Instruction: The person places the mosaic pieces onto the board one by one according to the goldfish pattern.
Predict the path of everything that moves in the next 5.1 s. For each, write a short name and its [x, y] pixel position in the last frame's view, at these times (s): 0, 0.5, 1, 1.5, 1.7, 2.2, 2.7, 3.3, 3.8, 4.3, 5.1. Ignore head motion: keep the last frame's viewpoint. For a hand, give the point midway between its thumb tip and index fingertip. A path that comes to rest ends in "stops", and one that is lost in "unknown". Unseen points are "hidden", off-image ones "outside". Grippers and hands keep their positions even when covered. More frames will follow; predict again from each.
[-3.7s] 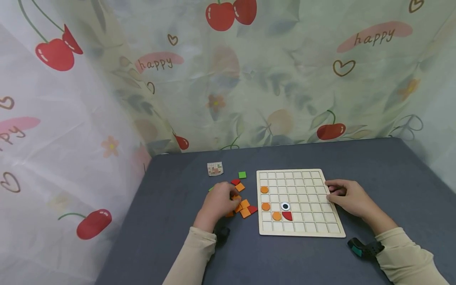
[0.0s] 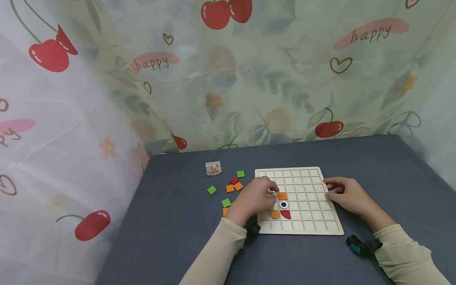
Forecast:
orange square tile: [230, 188] [230, 188] [230, 188] [230, 188] [229, 187] [230, 189] [243, 190] [289, 210] [297, 215] stops
left hand: [274, 192] [251, 186] [231, 180] [232, 182] [234, 184] [234, 188] [246, 189] [288, 209] [296, 214] [293, 214] [293, 211]

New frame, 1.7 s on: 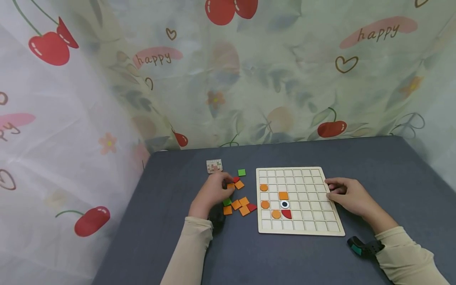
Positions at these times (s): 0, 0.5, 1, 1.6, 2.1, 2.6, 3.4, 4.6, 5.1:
orange square tile: [231, 186] [232, 188] [245, 189] [291, 210] [299, 215] stops
left hand: [235, 183] [235, 186] [248, 188] [290, 209] [298, 214] [295, 214] [295, 212] [246, 196] [245, 199]

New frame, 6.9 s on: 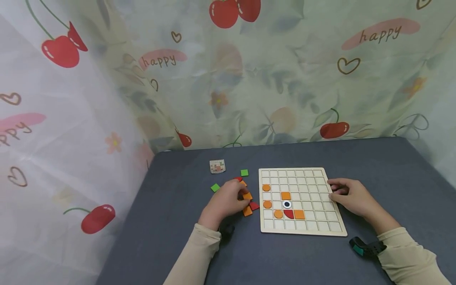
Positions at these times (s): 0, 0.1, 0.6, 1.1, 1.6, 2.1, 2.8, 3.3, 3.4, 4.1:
orange square tile: [247, 196] [249, 196] [276, 199] [303, 206] [309, 211] stops
left hand: [249, 196] [252, 196] [277, 198] [301, 205] [307, 211] [306, 211] [306, 212] [288, 203] [281, 202] [243, 200]

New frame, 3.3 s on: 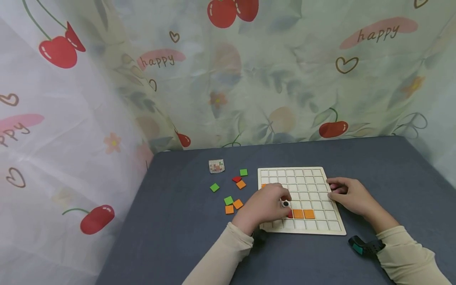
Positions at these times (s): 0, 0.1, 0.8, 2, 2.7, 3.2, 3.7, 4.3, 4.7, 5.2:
orange square tile: [238, 203] [238, 203] [238, 203] [239, 205] [258, 197] [294, 203] stops
left hand: [287, 203] [280, 201] [242, 200] [241, 204] [259, 198] [291, 202] [296, 202] [294, 201] [285, 199] [261, 201]

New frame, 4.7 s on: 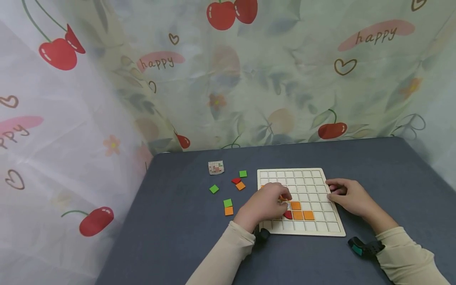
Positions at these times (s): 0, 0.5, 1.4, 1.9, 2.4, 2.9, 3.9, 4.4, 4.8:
orange square tile: hidden hidden [246, 211] [256, 204] [288, 203] [306, 204] stops
left hand: [285, 200] [260, 202] [248, 209] [259, 202] [289, 201] [307, 203] [303, 203] [272, 201] [239, 205]

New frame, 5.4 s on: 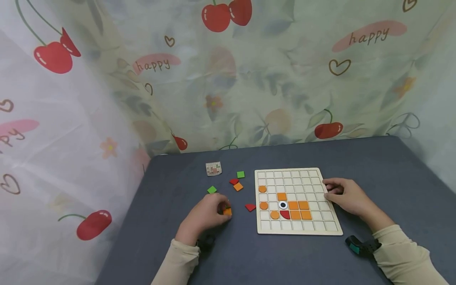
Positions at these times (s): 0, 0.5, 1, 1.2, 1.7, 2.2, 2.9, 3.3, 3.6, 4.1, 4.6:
orange square tile: [227, 211] [228, 213] [229, 213] [230, 213] [240, 206] [271, 197] [293, 194] stops
left hand: [231, 210] [229, 212] [230, 212] [231, 212] [241, 206] [270, 197] [293, 192] [291, 193] stops

